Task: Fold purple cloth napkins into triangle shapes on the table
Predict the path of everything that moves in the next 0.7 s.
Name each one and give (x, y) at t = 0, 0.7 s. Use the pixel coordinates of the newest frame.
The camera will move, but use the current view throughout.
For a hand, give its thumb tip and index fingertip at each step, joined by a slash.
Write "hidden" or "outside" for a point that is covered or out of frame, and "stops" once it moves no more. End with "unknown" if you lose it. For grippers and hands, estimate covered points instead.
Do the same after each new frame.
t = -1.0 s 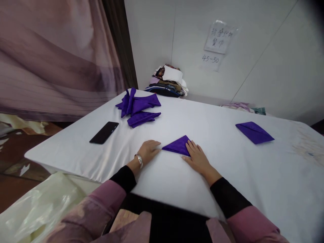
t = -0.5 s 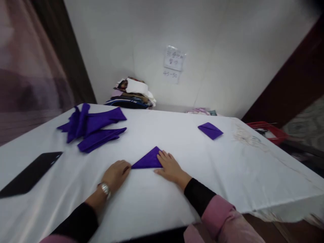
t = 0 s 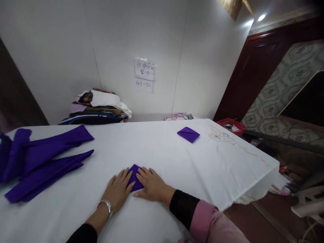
right hand: (133, 199)/(135, 174) (143, 182)/(141, 167)

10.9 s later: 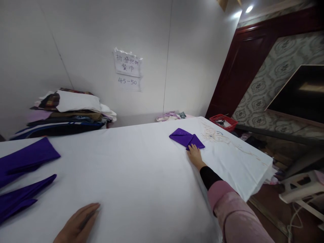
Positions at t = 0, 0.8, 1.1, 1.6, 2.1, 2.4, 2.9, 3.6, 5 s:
purple cloth napkin: (20, 198) (20, 198) (20, 198) (20, 198) outside outside outside (109, 227) (109, 213)
left hand: (96, 214)/(97, 207) (97, 213)/(101, 207) (71, 221)/(76, 211) outside outside outside/(41, 231) outside/(118, 236) outside/(104, 219) outside/(77, 233)
right hand: (188, 151)/(188, 146) (168, 162)/(167, 154) (104, 238)/(97, 221) outside outside outside/(90, 233) (108, 232)/(101, 220) unknown

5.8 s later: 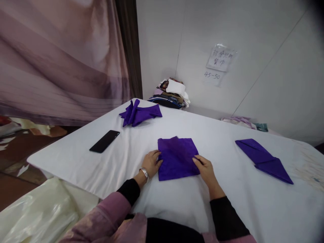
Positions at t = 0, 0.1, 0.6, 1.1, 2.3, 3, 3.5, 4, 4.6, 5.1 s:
purple cloth napkin: (177, 158) (178, 157) (180, 160) (180, 159) (177, 157) (185, 149) (185, 158) (219, 148) (173, 150) (169, 153)
left hand: (161, 160)/(162, 153) (161, 160)/(161, 151) (162, 155)/(161, 147) (167, 151)/(166, 151) (174, 158)/(176, 158) (134, 130)/(134, 130) (152, 126)/(150, 128) (141, 108)/(143, 110) (167, 194)/(172, 172) (160, 188)/(171, 184)
right hand: (193, 159)/(191, 158) (198, 159)/(195, 159) (200, 163)/(197, 162) (198, 166)/(199, 169) (183, 161)/(179, 160) (266, 145)/(262, 146) (235, 140)/(235, 143) (260, 185)/(251, 181) (164, 184)/(162, 184) (198, 178)/(191, 162)

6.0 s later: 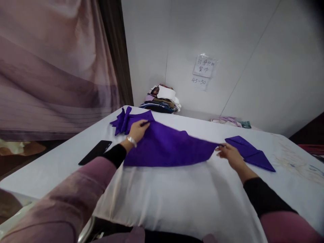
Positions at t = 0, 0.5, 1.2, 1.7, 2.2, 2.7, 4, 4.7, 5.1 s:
purple cloth napkin: (167, 146) (186, 129) (176, 172) (175, 162) (176, 159) stops
left hand: (149, 123)/(150, 122) (127, 126)/(129, 121) (135, 163)/(134, 164) (147, 141)/(147, 144) (149, 137)/(148, 139) (150, 137)/(148, 139) (169, 169)/(168, 158) (192, 176)/(189, 164) (145, 159)/(141, 151)
right hand: (220, 146)/(221, 146) (270, 158)/(267, 154) (231, 183)/(235, 192) (214, 157)/(215, 161) (210, 149)/(210, 152) (209, 148)/(209, 151) (192, 178)/(195, 166) (205, 182)/(207, 169) (205, 183)/(207, 170)

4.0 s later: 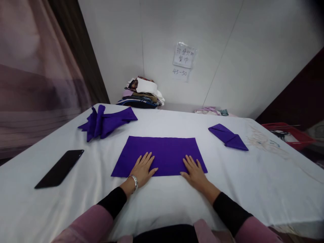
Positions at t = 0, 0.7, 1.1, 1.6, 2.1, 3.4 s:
left hand: (157, 169)/(155, 157) (181, 170)/(177, 158) (129, 164)/(123, 155) (149, 158)/(145, 148) (149, 148)/(144, 141) (165, 146)/(160, 139)
right hand: (181, 173)/(182, 159) (193, 173)/(195, 160) (193, 174)/(195, 161) (190, 170)/(192, 159) (147, 158)/(151, 146) (166, 156)/(167, 146)

